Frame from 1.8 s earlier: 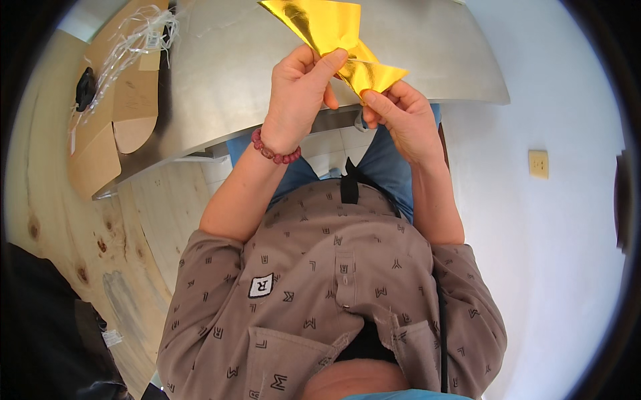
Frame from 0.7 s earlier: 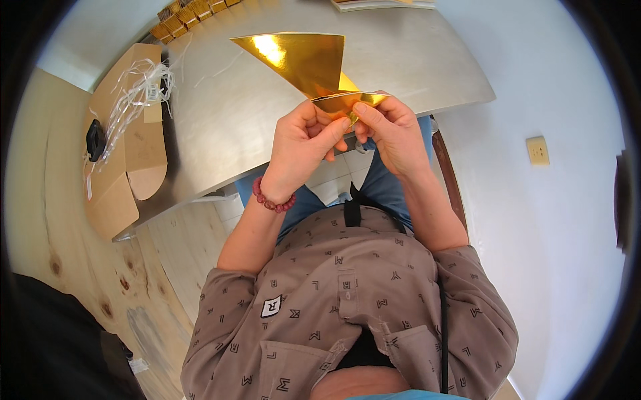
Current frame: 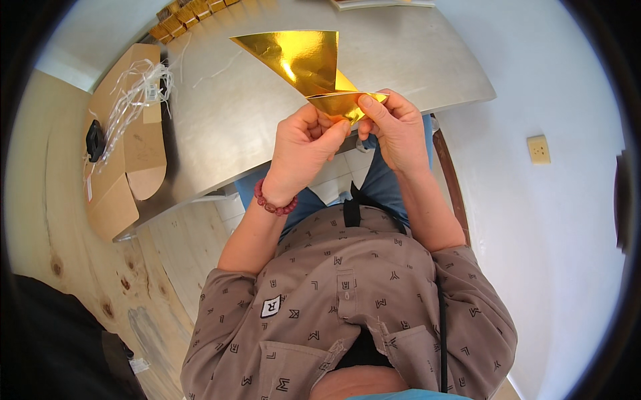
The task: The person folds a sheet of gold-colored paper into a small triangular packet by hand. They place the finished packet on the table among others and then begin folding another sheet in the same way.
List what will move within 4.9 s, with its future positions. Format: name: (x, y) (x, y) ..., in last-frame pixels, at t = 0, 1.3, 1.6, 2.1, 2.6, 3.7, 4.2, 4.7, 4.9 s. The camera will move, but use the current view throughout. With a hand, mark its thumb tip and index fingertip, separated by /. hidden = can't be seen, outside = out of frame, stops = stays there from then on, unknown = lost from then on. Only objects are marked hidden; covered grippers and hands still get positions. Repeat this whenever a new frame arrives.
folded gold paper packet: (320, 76) (326, 83) (311, 87) (321, 79) (333, 140) (319, 146) (311, 140) (285, 107) (265, 90)
left hand: (344, 124)/(342, 122) (286, 94)/(302, 92) (283, 95)/(298, 91) (302, 102)/(305, 89) (316, 132)/(313, 97) (302, 129)/(294, 140) (284, 114)/(286, 132) (251, 86)/(254, 88) (231, 72)/(231, 76)
right hand: (364, 97)/(359, 101) (333, 123)/(343, 122) (335, 122)/(343, 124) (324, 122)/(337, 121) (350, 123)/(334, 107) (322, 128)/(319, 123) (315, 127)/(314, 121) (300, 92)/(306, 90) (283, 70)/(290, 70)

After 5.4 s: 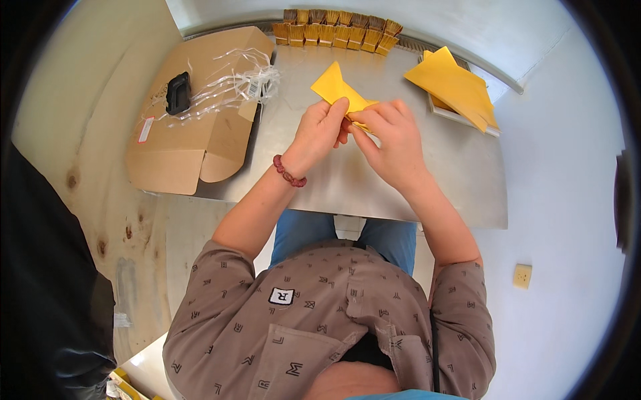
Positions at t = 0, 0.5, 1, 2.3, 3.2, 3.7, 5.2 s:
folded gold paper packet: (343, 96) (366, 127) (363, 123) (376, 116) (371, 110) (362, 118) (364, 120)
left hand: (345, 95)/(350, 120) (362, 114)/(359, 132) (359, 112)/(364, 118) (355, 122)/(356, 116) (363, 127)/(360, 122) (365, 130)/(368, 124) (360, 116)/(367, 121)
right hand: (359, 124)/(359, 117) (373, 108)/(366, 115) (368, 124)/(367, 129) (391, 136)/(385, 123) (383, 135)/(382, 133) (385, 131)/(378, 124) (384, 128)/(381, 130)

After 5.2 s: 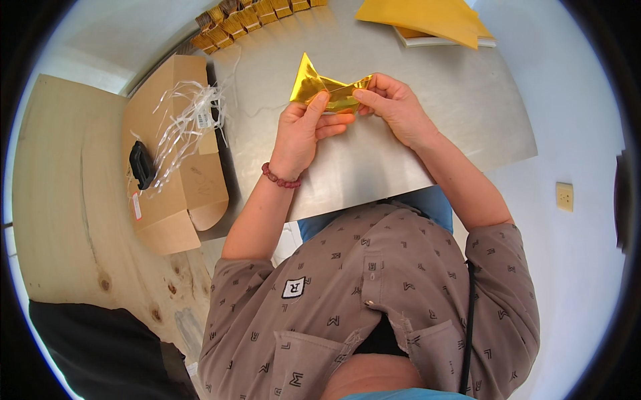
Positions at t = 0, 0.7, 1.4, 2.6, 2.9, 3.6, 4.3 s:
right hand: (356, 91)/(354, 93) (359, 85)/(356, 93) (361, 79)/(362, 92) (359, 89)/(356, 96) (359, 92)/(356, 99) (358, 89)/(351, 96) (352, 103)/(347, 100)

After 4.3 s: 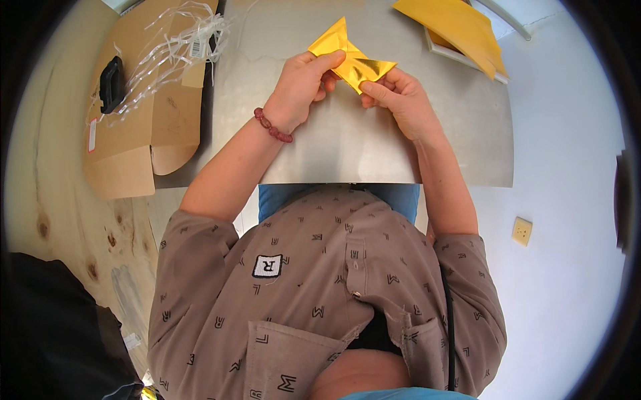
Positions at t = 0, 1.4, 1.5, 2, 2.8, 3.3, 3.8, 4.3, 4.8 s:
left hand: (339, 54)/(341, 67) (359, 91)/(360, 73) (359, 92)/(360, 73) (362, 88)/(354, 67) (333, 51)/(342, 55) (325, 47)/(341, 51) stops
right hand: (364, 81)/(358, 77) (369, 72)/(370, 78) (370, 71)/(370, 79) (386, 62)/(385, 68) (362, 87)/(368, 85) (370, 82)/(378, 85) unknown

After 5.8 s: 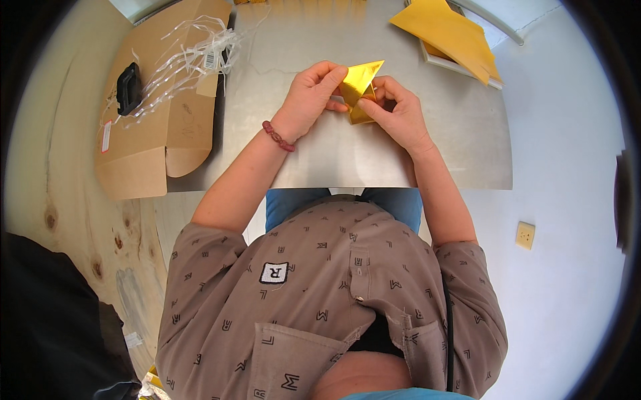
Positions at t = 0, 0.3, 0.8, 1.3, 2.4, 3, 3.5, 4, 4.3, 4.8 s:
folded gold paper packet: (360, 90) (361, 81) (357, 78) (366, 74) (367, 110) (351, 121) (353, 112) (345, 106) (347, 105) (348, 102)
left hand: (343, 69)/(349, 73) (354, 82)/(353, 73) (361, 94)/(356, 81) (366, 100)/(358, 87) (334, 113)/(365, 112) (324, 92)/(350, 96) (348, 109)/(350, 96) (358, 119)/(364, 108) (367, 127)/(372, 123) (365, 124)/(369, 123)
right hand: (362, 102)/(363, 90) (374, 87)/(373, 77) (377, 89)/(377, 87) (373, 89)/(376, 90) (391, 88)/(374, 87) (378, 100)/(378, 105) (381, 96)/(383, 105) (371, 103)/(380, 117) (369, 105)/(384, 122) (369, 105)/(382, 121)

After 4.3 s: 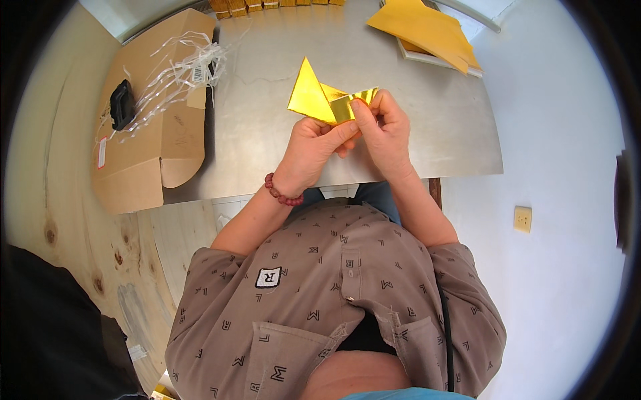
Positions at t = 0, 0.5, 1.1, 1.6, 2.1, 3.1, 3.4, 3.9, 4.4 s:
folded gold paper packet: (327, 100) (327, 97) (324, 100) (294, 65) outside stops
gold paper sheet with white back: (424, 29) (424, 29) (424, 29) (424, 29) (424, 29) (427, 23) (425, 29) (372, 131) (367, 128)
left hand: (351, 124)/(356, 120) (349, 121)/(353, 120) (345, 130)/(349, 126) (321, 94)/(323, 88) (307, 100)/(308, 94) (295, 99)/(297, 92) (303, 99)/(284, 68) (359, 189)/(371, 149) (350, 162)/(354, 154)
right hand: (352, 103)/(368, 119) (351, 103)/(366, 118) (363, 93)/(375, 117) (336, 70)/(335, 72) (320, 4)/(318, 5) (436, 39)/(434, 36) (447, 58)/(440, 57) (381, 77)/(377, 74) (408, 108)/(398, 106)

